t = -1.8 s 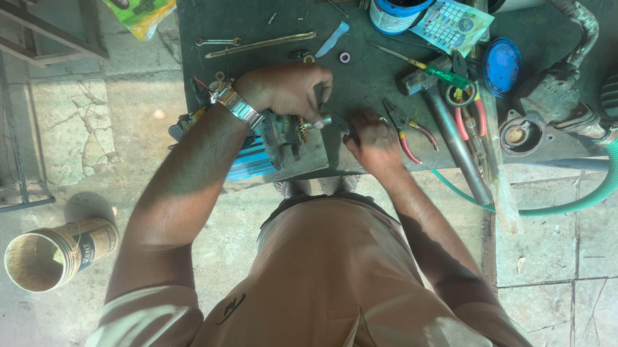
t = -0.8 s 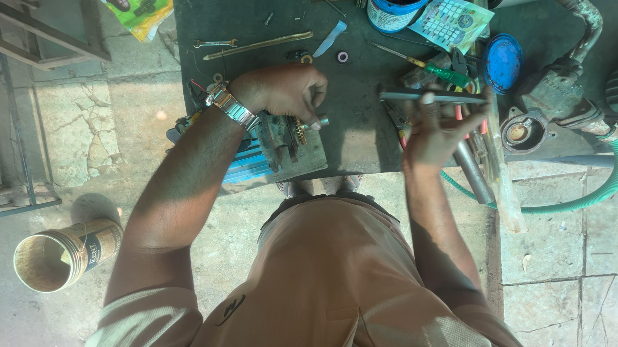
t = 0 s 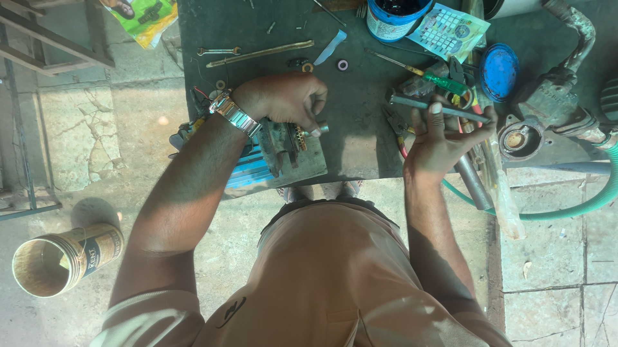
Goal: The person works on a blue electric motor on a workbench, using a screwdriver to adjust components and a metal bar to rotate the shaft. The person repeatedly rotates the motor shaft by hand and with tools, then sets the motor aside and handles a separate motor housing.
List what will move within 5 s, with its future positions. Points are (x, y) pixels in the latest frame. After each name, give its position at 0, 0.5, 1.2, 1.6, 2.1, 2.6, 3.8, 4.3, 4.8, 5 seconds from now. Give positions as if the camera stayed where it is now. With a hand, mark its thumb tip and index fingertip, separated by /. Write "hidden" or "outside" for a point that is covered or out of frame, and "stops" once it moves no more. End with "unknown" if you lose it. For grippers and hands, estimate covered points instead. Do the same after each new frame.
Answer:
blue electric motor: (257, 160) (257, 160) (257, 160) (257, 160) (257, 160) (257, 160) (235, 157) (236, 160) (244, 158) (244, 155)
flat metal bar: (439, 109) (393, 113) (433, 98) (416, 102) (375, 121) (367, 112) (348, 122) (337, 131) (352, 126) (352, 126)
green-handled screwdriver: (423, 73) (423, 73) (423, 73) (423, 73) (423, 73) (423, 73) (423, 73) (423, 73) (408, 66) (395, 96)
small metal socket: (322, 129) (324, 127) (323, 128) (321, 129) (320, 128) hidden (349, 108) (351, 108) stops
left hand: (317, 135)/(311, 115) (318, 133)/(313, 114) (317, 134)/(309, 115) (315, 136)/(310, 115) (314, 135)/(308, 116) (333, 138)/(330, 109) (169, 175)/(163, 148) (142, 176)/(159, 140) (178, 193)/(177, 143) (176, 190)/(176, 142)
right hand: (433, 108)/(483, 103) (393, 112)/(433, 98) (430, 95)/(481, 90) (411, 99)/(465, 89) (378, 119)/(421, 100) (338, 123)/(338, 126) (339, 119)/(344, 103) (326, 143)/(328, 115) (402, 70)/(399, 58) (383, 109)/(383, 88)

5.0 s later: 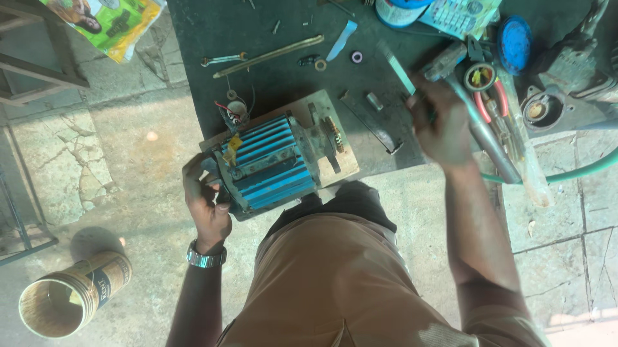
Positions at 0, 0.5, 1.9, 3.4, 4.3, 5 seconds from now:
blue electric motor: (272, 162) (263, 158) (273, 164) (283, 176) (250, 167) (228, 180)
green-handled screwdriver: (410, 89) (355, 185) (352, 218) (361, 229) (388, 193) (412, 107)
left hand: (223, 207)/(207, 156) (223, 201)/(205, 154) (260, 191)/(229, 137) (228, 206)/(222, 169) (192, 185)/(189, 161) (176, 188)/(156, 165)
right hand: (415, 103)/(415, 82) (359, 198)/(349, 176) (352, 202)/(345, 172) (363, 223)/(355, 192) (409, 238)/(390, 222) (358, 90)/(387, 62)

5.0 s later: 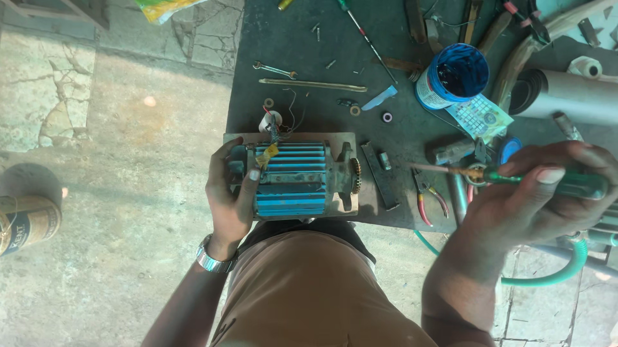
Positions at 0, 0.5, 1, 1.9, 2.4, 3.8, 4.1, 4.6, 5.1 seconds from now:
blue electric motor: (292, 178) (300, 176) (301, 175) (301, 176) (302, 180) (359, 182) (362, 182) (370, 198) (362, 201)
green-handled screwdriver: (497, 176) (428, 108) (365, 89) (357, 92) (396, 100) (398, 235) (403, 241) (382, 240) (370, 237)
left hand: (253, 170)/(239, 140) (263, 166)/(242, 138) (263, 164)/(242, 138) (262, 170)/(243, 142) (256, 180)/(242, 142) (322, 178)/(296, 114) (345, 189)/(336, 107) (357, 218)/(351, 119) (350, 215)/(341, 124)
right hand: (540, 159)/(570, 147) (459, 57)/(479, 46) (355, 45)/(356, 27) (337, 38)/(342, 32) (403, 35)/(418, 10) (398, 249)/(398, 226) (399, 248)/(403, 224) (366, 256)/(386, 219) (369, 244)/(376, 217)

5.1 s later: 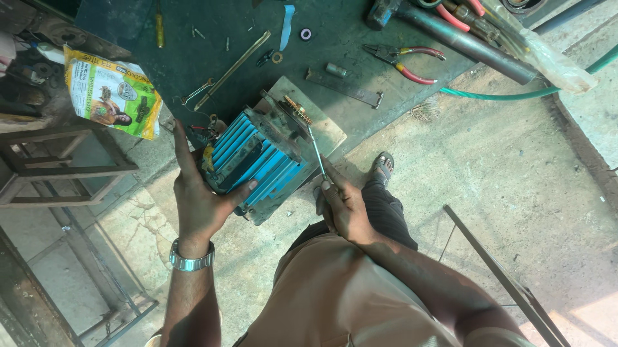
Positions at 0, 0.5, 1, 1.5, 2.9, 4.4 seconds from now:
blue electric motor: (259, 161) (259, 161) (259, 159) (264, 163) (258, 152) (244, 147)
green-handled screwdriver: (325, 177) (329, 181) (335, 189) (333, 199) (323, 7) (300, 32)
left hand: (254, 180)/(175, 126) (254, 180)/(174, 125) (256, 179)/(176, 125) (262, 183)/(186, 128) (210, 181)/(215, 173) (177, 193)/(188, 166)
right hand: (326, 184)/(320, 157) (332, 183)/(324, 155) (338, 182)/(328, 155) (335, 182)/(326, 155) (379, 100)/(358, 68) (369, 71)/(355, 55)

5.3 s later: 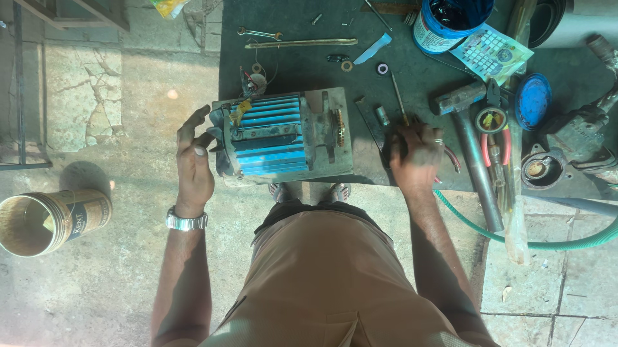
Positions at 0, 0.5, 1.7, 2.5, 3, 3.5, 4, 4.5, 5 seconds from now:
flat metal bar: (373, 130) (371, 130) (418, 122) (411, 116) (412, 122) (402, 119) (419, 116) (407, 119) (405, 116)
green-handled screwdriver: (405, 118) (392, 114) stops
left hand: (199, 148)/(217, 118) (194, 141)/(197, 120) (231, 160)/(218, 125) (221, 160)/(217, 122) (194, 135)/(200, 122) (214, 160)/(211, 121) (202, 139)/(208, 121) (204, 144)/(205, 120) (215, 148)/(218, 131)
right hand: (397, 139)/(402, 128) (375, 150)/(385, 132) (407, 119)/(411, 111) (406, 113)/(404, 107) (410, 119)/(410, 113) (397, 117)/(395, 109) (417, 114)/(414, 107) (405, 118)/(403, 108) (403, 115)/(399, 107)

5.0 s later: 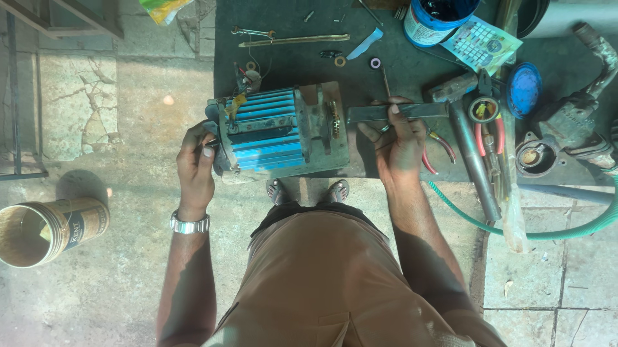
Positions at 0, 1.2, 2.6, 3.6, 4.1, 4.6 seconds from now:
blue electric motor: (269, 129) (264, 137) (258, 132) (257, 129) (262, 132) (262, 130)
left hand: (210, 144)/(213, 128) (200, 152)/(206, 126) (165, 159)/(204, 145) (179, 126)/(194, 102) (190, 120)/(209, 122) (185, 144)/(188, 111)

